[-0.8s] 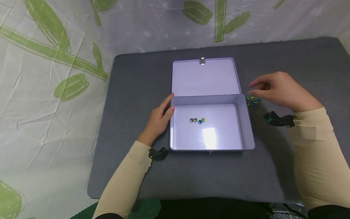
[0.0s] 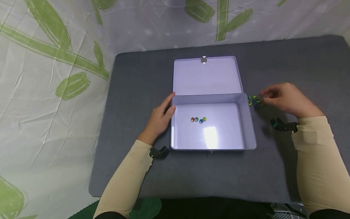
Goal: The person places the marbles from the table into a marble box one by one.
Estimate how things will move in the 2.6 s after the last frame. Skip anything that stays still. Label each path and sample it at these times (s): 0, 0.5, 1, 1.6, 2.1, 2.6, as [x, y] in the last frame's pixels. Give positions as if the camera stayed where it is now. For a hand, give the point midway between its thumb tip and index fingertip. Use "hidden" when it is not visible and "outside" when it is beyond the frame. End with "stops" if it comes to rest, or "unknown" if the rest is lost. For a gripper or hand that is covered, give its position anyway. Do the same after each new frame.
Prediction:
teal glass marble: hidden hidden [258, 102] [259, 102] [258, 98] [255, 93]
right hand: [257, 99] [257, 101] [254, 101] [256, 102] [254, 100] [250, 94]

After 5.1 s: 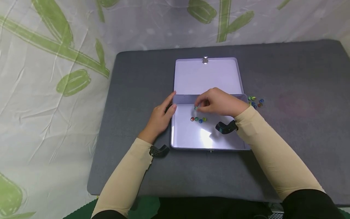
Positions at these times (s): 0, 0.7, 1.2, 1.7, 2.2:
teal glass marble: [196, 108] [200, 115] stops
right hand: [194, 110] [198, 115] [197, 117] [195, 115] [195, 110]

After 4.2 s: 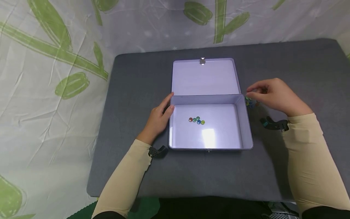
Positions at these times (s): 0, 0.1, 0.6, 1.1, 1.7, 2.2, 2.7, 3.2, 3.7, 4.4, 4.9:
blue glass marble: hidden hidden hidden [251, 106] [252, 107] [252, 103] [243, 97] [224, 97] [209, 101] [202, 109] [201, 116]
right hand: [243, 94] [245, 95] [246, 102] [249, 106] [248, 110] [249, 104] [239, 99] [222, 100] [207, 104] [200, 111] [199, 118]

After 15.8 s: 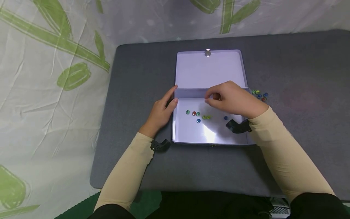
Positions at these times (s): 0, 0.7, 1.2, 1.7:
right hand: [203, 102] [228, 95] [246, 93] [253, 94]

